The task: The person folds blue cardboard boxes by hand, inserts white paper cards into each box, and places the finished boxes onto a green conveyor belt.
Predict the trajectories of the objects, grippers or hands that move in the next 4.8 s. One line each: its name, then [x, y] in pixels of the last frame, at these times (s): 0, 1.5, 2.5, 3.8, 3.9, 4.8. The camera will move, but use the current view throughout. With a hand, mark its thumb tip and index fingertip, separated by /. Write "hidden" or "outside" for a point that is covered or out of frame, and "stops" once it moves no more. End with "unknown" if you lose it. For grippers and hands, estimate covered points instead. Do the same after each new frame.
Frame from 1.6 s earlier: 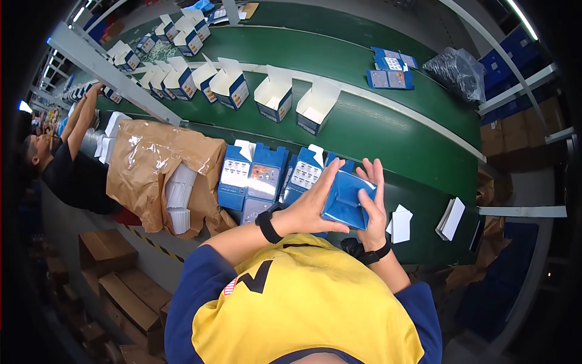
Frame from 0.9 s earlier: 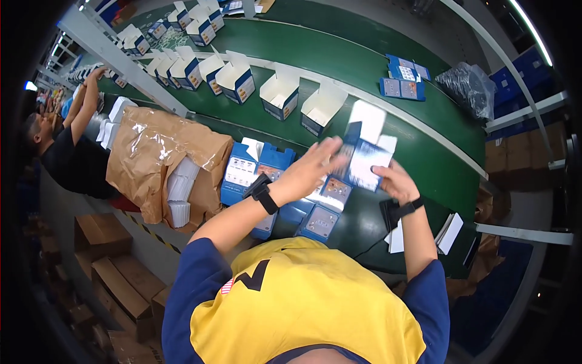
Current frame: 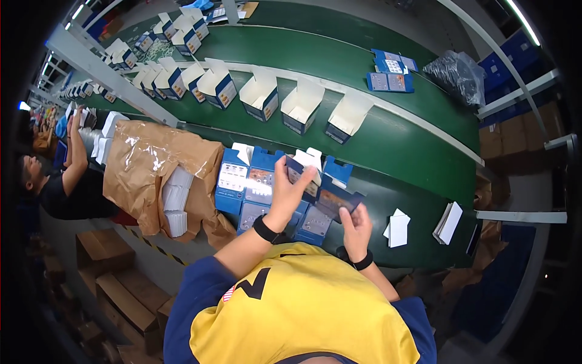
blue cardboard box: [323, 189] [359, 211] [365, 206] [368, 115] stops
left hand: [317, 178]/[293, 150] [344, 235]/[350, 208] [359, 232]/[358, 173] [327, 188]/[304, 153] [324, 189]/[303, 154] [327, 167]/[299, 150]
right hand: [334, 214]/[352, 192] [360, 206]/[373, 171] [404, 203]/[385, 160] [328, 206]/[344, 187] [329, 204]/[344, 186] [341, 209]/[344, 204]

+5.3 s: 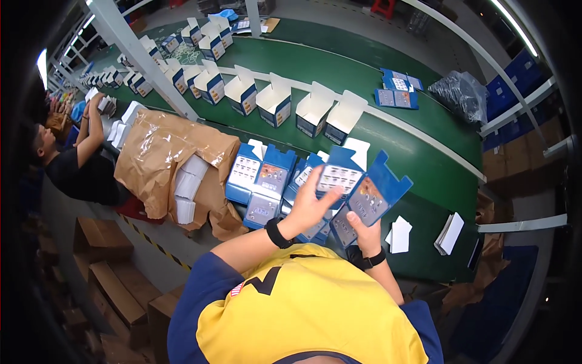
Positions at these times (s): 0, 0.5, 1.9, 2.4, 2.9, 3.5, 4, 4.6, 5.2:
blue cardboard box: [356, 191] [340, 210] [360, 217] [363, 208] [362, 214] [352, 211] [351, 217] [363, 206] [361, 129]
left hand: [339, 191]/[330, 169] [327, 210]/[331, 174] [340, 255]/[361, 218] [346, 244]/[367, 208] [342, 234]/[358, 213] [337, 237]/[354, 206] [334, 244]/[359, 203] [350, 226]/[365, 182] [319, 200]/[327, 172]
right hand: [353, 215]/[358, 197] [329, 245]/[360, 195] [372, 205]/[390, 175] [404, 213]/[393, 175] [388, 219]/[395, 180] [362, 211]/[372, 188] [348, 218]/[354, 191] [406, 197]/[398, 171] [355, 149]/[383, 131]

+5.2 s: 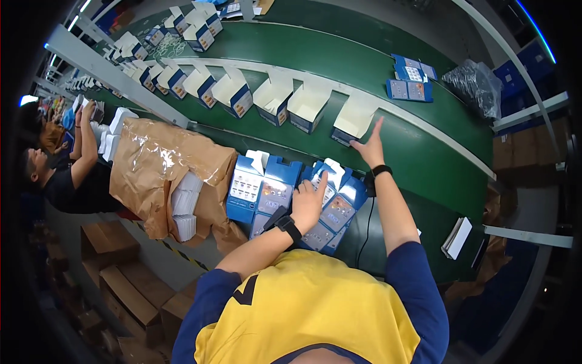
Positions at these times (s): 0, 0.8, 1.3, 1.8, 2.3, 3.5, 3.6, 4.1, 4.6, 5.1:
blue cardboard box: [331, 207] [356, 225] [376, 228] [396, 248] [391, 242] [405, 203] [398, 171] [401, 150] stops
blue cardboard box: hidden hidden hidden hidden hidden hidden [343, 213] [343, 213] [378, 226] [370, 224]
left hand: [316, 204]/[322, 172] [350, 221]/[342, 184] [352, 254]/[353, 191] [366, 266]/[382, 236] [360, 260]/[371, 223] [352, 201]/[379, 181] [341, 191]/[343, 157] [325, 212]/[334, 178] [349, 212]/[338, 190] [359, 214]/[357, 204]
right hand: [353, 143]/[384, 120] [340, 254]/[365, 220] [380, 262]/[412, 194] [409, 236]/[415, 193] [373, 239]/[391, 204] [401, 186]/[386, 172] [388, 171]/[396, 146] [367, 189]/[380, 181] [379, 217]/[403, 208] [386, 224]/[385, 217]

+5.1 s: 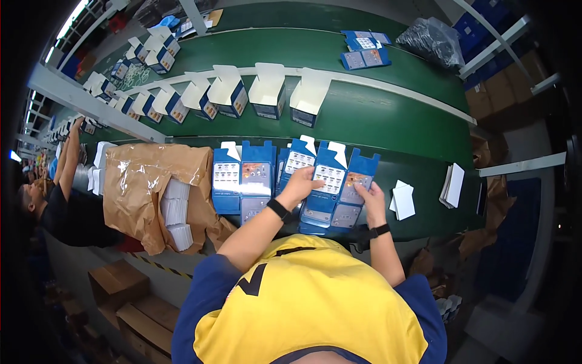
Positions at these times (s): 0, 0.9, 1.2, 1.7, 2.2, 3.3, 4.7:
blue cardboard box: [338, 189] [340, 170] [345, 185] [341, 186] [335, 194] [330, 96] [332, 96]
blue cardboard box: hidden hidden hidden hidden hidden [323, 182] [354, 187]
left hand: [325, 181]/[323, 172] [337, 211]/[324, 156] [332, 205]/[326, 154] [339, 217]/[341, 187] [332, 223]/[342, 181] [315, 177]/[308, 145] [345, 213]/[330, 158]
right hand: [356, 186]/[356, 180] [354, 201]/[376, 139] [345, 199]/[365, 144] [350, 189]/[359, 151] [335, 192]/[337, 163] [331, 115]/[358, 83] [366, 220]/[377, 156]

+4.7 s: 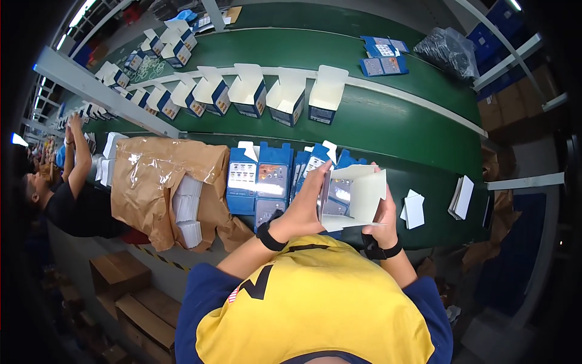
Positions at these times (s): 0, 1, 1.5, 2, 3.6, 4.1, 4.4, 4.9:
blue cardboard box: [351, 196] [365, 201] [358, 198] [373, 193] [354, 104] stops
blue cardboard box: hidden hidden hidden hidden [351, 195] [376, 191] [383, 190] [391, 190]
left hand: [342, 222]/[329, 163] [356, 231]/[361, 203] [350, 228]/[360, 185] [364, 228]/[364, 159] [344, 177]/[323, 155] [358, 213]/[346, 155] [358, 212]/[351, 154] [362, 213]/[360, 156]
right hand: [361, 232]/[379, 163] [382, 197]/[389, 161] [360, 194]/[365, 166] [396, 195]/[381, 155] [357, 217]/[368, 194] [391, 219]/[396, 159] [394, 221]/[393, 161] [411, 231]/[401, 164]

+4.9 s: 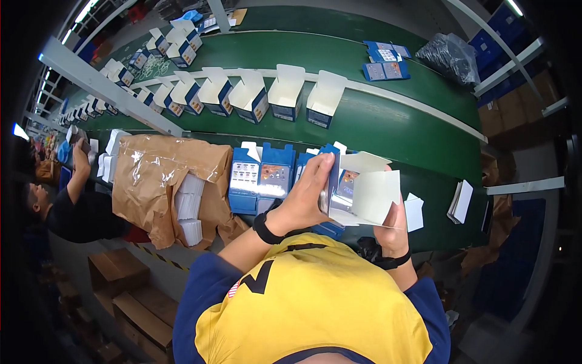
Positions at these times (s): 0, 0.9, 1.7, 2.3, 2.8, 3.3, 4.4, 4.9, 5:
blue cardboard box: [359, 189] [362, 197] [345, 200] [342, 167] [345, 104] [334, 103] stops
blue cardboard box: hidden hidden hidden hidden [337, 186] [348, 186] [361, 186] [369, 209] [370, 209]
left hand: [341, 214]/[335, 155] [349, 228]/[359, 198] [339, 235]/[355, 182] [337, 189]/[360, 177] [328, 180]/[323, 161] [342, 168]/[329, 161] [356, 223]/[343, 171] [351, 226]/[368, 202] [351, 226]/[367, 208]
right hand: [384, 234]/[382, 165] [387, 199]/[383, 165] [350, 203]/[356, 166] [380, 161]/[365, 155] [346, 125]/[370, 101] [361, 193]/[366, 185] [372, 221]/[409, 164] [379, 213]/[399, 161] [393, 209]/[400, 162]

